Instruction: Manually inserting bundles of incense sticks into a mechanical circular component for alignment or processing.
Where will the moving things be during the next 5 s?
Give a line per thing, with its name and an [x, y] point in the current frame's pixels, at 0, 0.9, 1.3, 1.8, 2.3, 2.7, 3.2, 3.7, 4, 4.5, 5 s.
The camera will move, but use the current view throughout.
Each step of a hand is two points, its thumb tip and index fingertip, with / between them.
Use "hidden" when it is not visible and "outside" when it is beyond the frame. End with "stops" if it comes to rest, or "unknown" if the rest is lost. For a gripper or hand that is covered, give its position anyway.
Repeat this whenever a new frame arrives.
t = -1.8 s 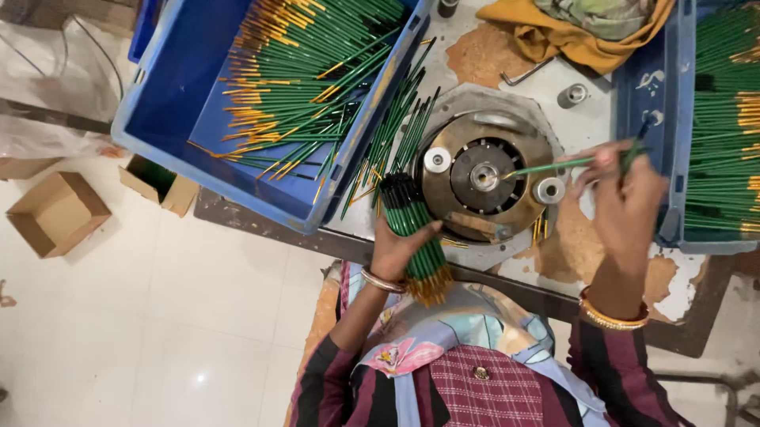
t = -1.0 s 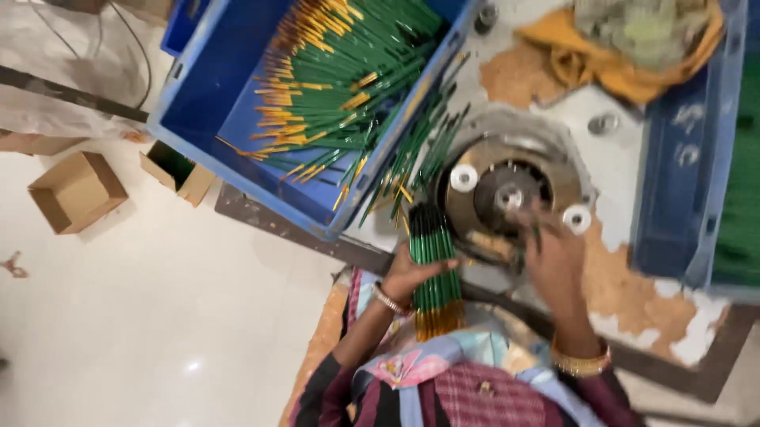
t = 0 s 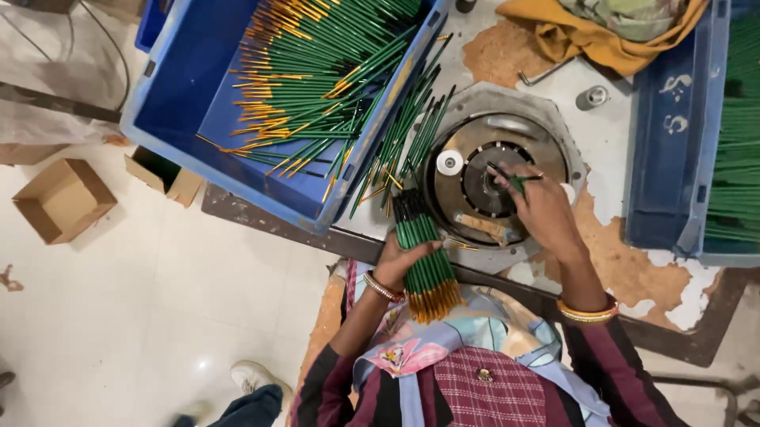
large bundle of green sticks with gold tips: [423, 254] [421, 263] [420, 257] [431, 248] [415, 249] [419, 252] [406, 243] [414, 260] [422, 265] [403, 242] [396, 256]
small bunch of green sticks with gold tips: [514, 183] [522, 187] [516, 187] [478, 246] [524, 182] [520, 208] [621, 186] [515, 185] [515, 199] [613, 209] [493, 183]
left hand: [433, 246]/[431, 236] [432, 242]/[428, 235] [432, 254]/[431, 237] [451, 266]/[450, 239] [429, 235]/[424, 227] [433, 248]/[430, 231] [421, 228]/[415, 221] [425, 248]/[427, 236] [437, 263]/[435, 236] [422, 232]/[415, 230] [399, 241]/[410, 234]
right hand: [510, 187]/[506, 168] [528, 203]/[530, 180] [509, 191]/[512, 186] [483, 248]/[481, 226] [522, 192]/[533, 171] [520, 208]/[511, 191] [589, 180]/[585, 183] [515, 193]/[515, 169] [521, 205]/[519, 186] [578, 204]/[572, 196] [504, 202]/[503, 174]

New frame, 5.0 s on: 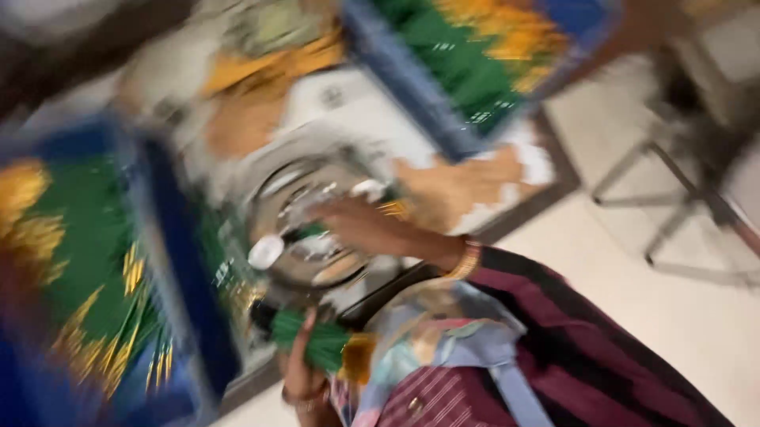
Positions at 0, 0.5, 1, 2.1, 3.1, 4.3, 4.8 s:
large bundle of green sticks with gold tips: [313, 339] [304, 352] [314, 355] [298, 353] [308, 348] [322, 343] [308, 344]
small bunch of green sticks with gold tips: [311, 228] [289, 295] [321, 244] [374, 185] [329, 290] [340, 214] [366, 202]
left hand: [304, 327]/[309, 310] [311, 336]/[298, 319] [296, 338]/[294, 324] [299, 327]/[297, 326] [326, 333]/[319, 326] [335, 330]/[331, 324] [302, 332]/[302, 323]
right hand: [334, 231]/[311, 215] [300, 298]/[267, 263] [337, 236]/[322, 226] [344, 201]/[354, 196] [327, 306]/[305, 291] [321, 243]/[316, 242] [357, 211]/[353, 199]

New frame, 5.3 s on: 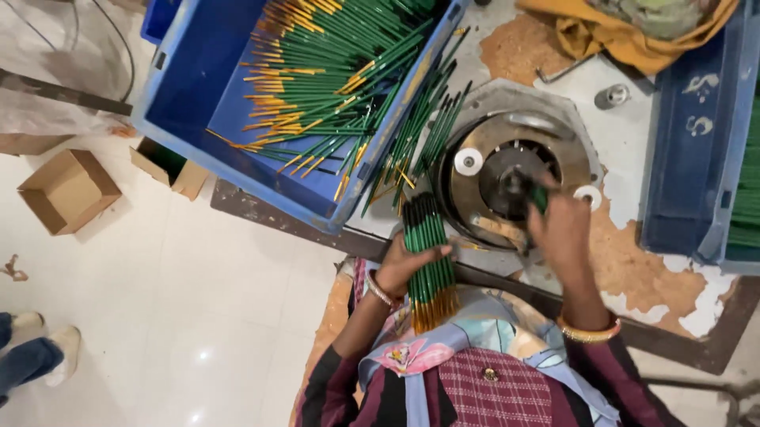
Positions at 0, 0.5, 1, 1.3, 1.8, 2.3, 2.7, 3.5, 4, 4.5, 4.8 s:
large bundle of green sticks with gold tips: [429, 261] [450, 245] [418, 239] [432, 255] [447, 245] [436, 246] [441, 246] [434, 253] [436, 248] [448, 264] [444, 260]
small bunch of green sticks with gold tips: [534, 193] [520, 237] [535, 199] [540, 185] [502, 240] [531, 177] [532, 224] [528, 182] [579, 194] [534, 218] [531, 216]
left hand: [444, 249]/[443, 241] [472, 255]/[458, 223] [444, 231]/[439, 228] [444, 246]/[442, 235] [471, 261]/[469, 226] [458, 238]/[448, 225] [459, 242]/[456, 224] [451, 238]/[442, 228] [454, 248]/[447, 235] [468, 268]/[462, 248] [467, 265]/[461, 247]
right hand: [532, 205]/[539, 185] [500, 246]/[507, 223] [534, 214]/[544, 193] [535, 193]/[541, 170] [482, 262]/[487, 249] [532, 188]/[543, 157] [526, 229]/[518, 203] [532, 192]/[544, 160] [546, 183]/[564, 178] [504, 222]/[505, 226] [506, 213]/[491, 223]

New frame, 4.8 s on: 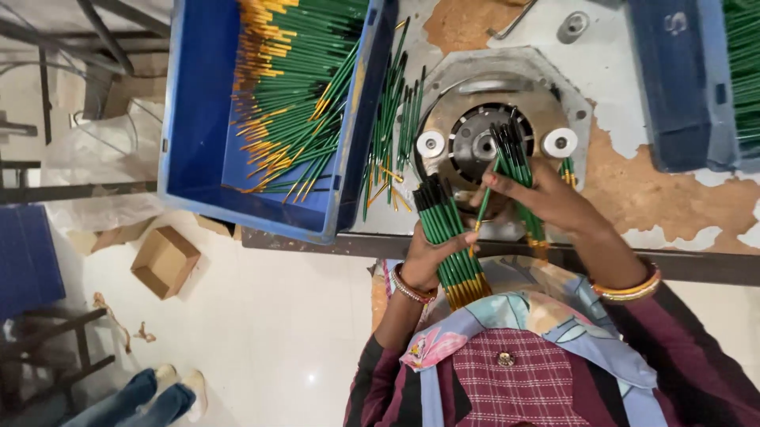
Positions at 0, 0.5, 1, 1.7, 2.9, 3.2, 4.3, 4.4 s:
large bundle of green sticks with gold tips: [450, 243] [426, 224] [437, 226] [438, 234] [428, 233] [441, 237] stops
small bunch of green sticks with gold tips: [519, 176] [584, 155] [736, 36] hidden hidden hidden hidden hidden
second small bunch of green sticks with gold tips: hidden hidden hidden [589, 144] [618, 118] [541, 132] [646, 142] [537, 136]
left hand: [474, 242]/[465, 226] [432, 207]/[429, 193] [449, 210]/[442, 195] [447, 218]/[442, 212] [452, 230]/[448, 221] [452, 223]/[451, 215] [445, 222]/[444, 212] [446, 227]/[447, 219]
right hand: [490, 181]/[482, 194] [568, 183]/[569, 132] [714, 34]/[720, 2] [571, 141]/[570, 137] [554, 160]/[550, 156] [551, 140]/[555, 139] [613, 134]/[608, 141] [549, 148]/[548, 132]

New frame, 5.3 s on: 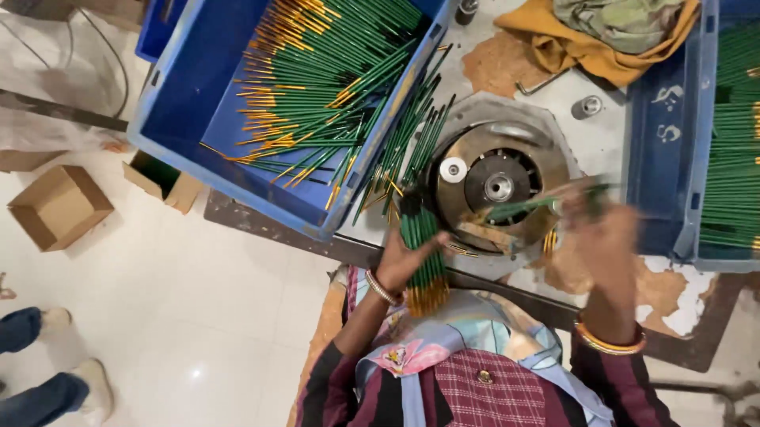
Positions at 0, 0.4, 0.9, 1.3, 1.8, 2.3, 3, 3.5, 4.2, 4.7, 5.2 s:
large bundle of green sticks with gold tips: [422, 250] [426, 259] [434, 258] [426, 258] [426, 263] [420, 249] [424, 265] [425, 255] [424, 266] stops
second small bunch of green sticks with gold tips: [593, 202] [521, 192] [537, 200] [638, 218] [518, 194] [590, 204] [518, 198] [610, 195] [522, 199] [526, 209] [531, 209]
left hand: [449, 249]/[441, 242] [437, 247]/[433, 237] [456, 265]/[450, 255] [440, 246]/[435, 235] [441, 257]/[443, 247] [444, 246]/[439, 234] [443, 256]/[439, 242] [445, 249]/[444, 240] [439, 257]/[435, 241] [452, 267]/[450, 254] [447, 263]/[445, 246]
right hand: [551, 214]/[554, 208] [524, 202]/[529, 185] [527, 208]/[526, 201] [594, 190]/[592, 193] [513, 205]/[509, 190] [560, 209]/[554, 209] [518, 205]/[514, 189] [578, 191]/[581, 189] [521, 207]/[518, 180] [526, 212]/[516, 191] [538, 214]/[532, 204]

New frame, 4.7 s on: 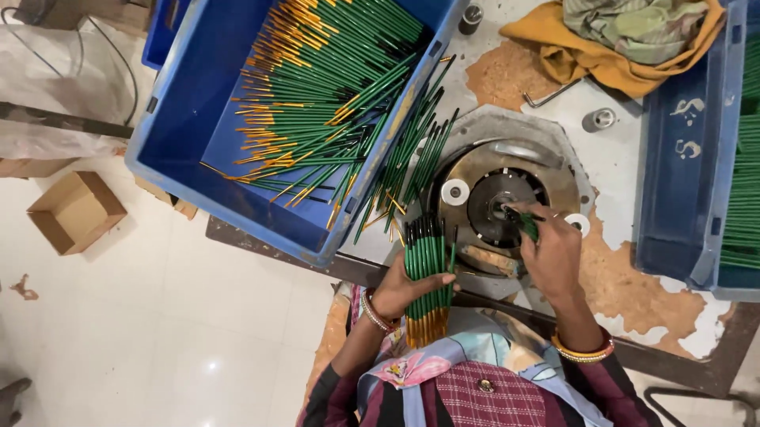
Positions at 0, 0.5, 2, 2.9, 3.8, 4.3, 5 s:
large bundle of green sticks with gold tips: [426, 281] [423, 280] [421, 279] [424, 274] [433, 272] [433, 273] [439, 271]
second small bunch of green sticks with gold tips: [526, 223] [533, 222] [528, 216] [618, 249] [487, 258] [525, 213] [504, 263]
left hand: [449, 280]/[448, 267] [444, 277]/[443, 259] [441, 276]/[439, 262] [441, 266]/[439, 256] [459, 282]/[455, 269] [446, 271]/[446, 263] [457, 274]/[458, 258]
right hand: [527, 227]/[516, 205] [539, 228]/[534, 217] [522, 211]/[525, 202] [589, 225]/[585, 224] [489, 252]/[494, 245] [528, 224]/[537, 212] [494, 271]/[498, 251]

